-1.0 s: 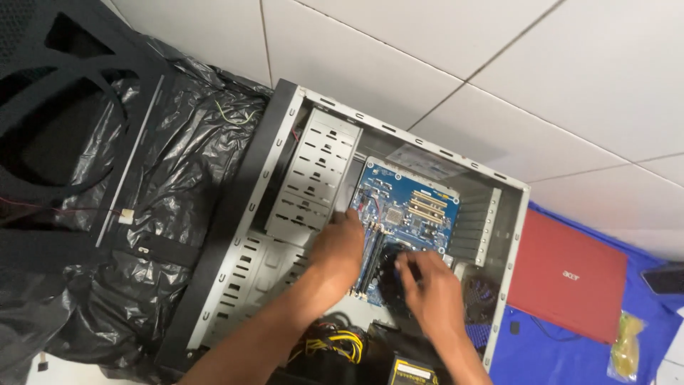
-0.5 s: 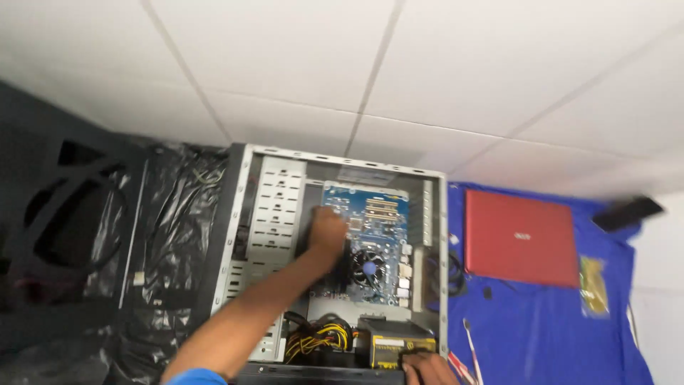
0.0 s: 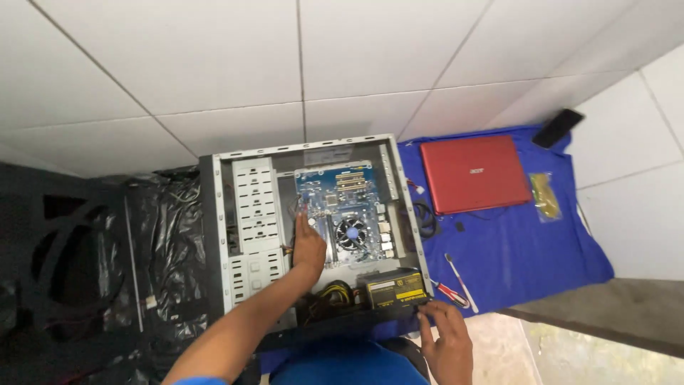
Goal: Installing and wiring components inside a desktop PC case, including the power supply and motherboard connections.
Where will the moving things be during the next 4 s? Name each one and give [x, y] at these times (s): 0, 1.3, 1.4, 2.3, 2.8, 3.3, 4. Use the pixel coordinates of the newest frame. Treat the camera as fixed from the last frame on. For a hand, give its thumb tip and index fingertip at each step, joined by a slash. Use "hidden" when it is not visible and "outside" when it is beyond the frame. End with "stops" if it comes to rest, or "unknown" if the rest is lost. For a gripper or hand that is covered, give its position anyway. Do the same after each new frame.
black case fan with wire: [424, 220] [436, 217] [455, 211] [383, 326] [393, 279] [337, 279] [357, 280]
left hand: [316, 249]/[309, 238] [358, 317]/[354, 305] [362, 312]/[362, 299] [361, 329]/[369, 316] [388, 273]/[381, 243] [327, 272]/[317, 246] [346, 274]/[343, 246]
right hand: [423, 315]/[423, 309] [448, 226]/[454, 225] [470, 225]/[476, 221] [427, 326]/[422, 240] [425, 232]/[410, 232] [461, 244]/[447, 242] [428, 261]/[417, 234]

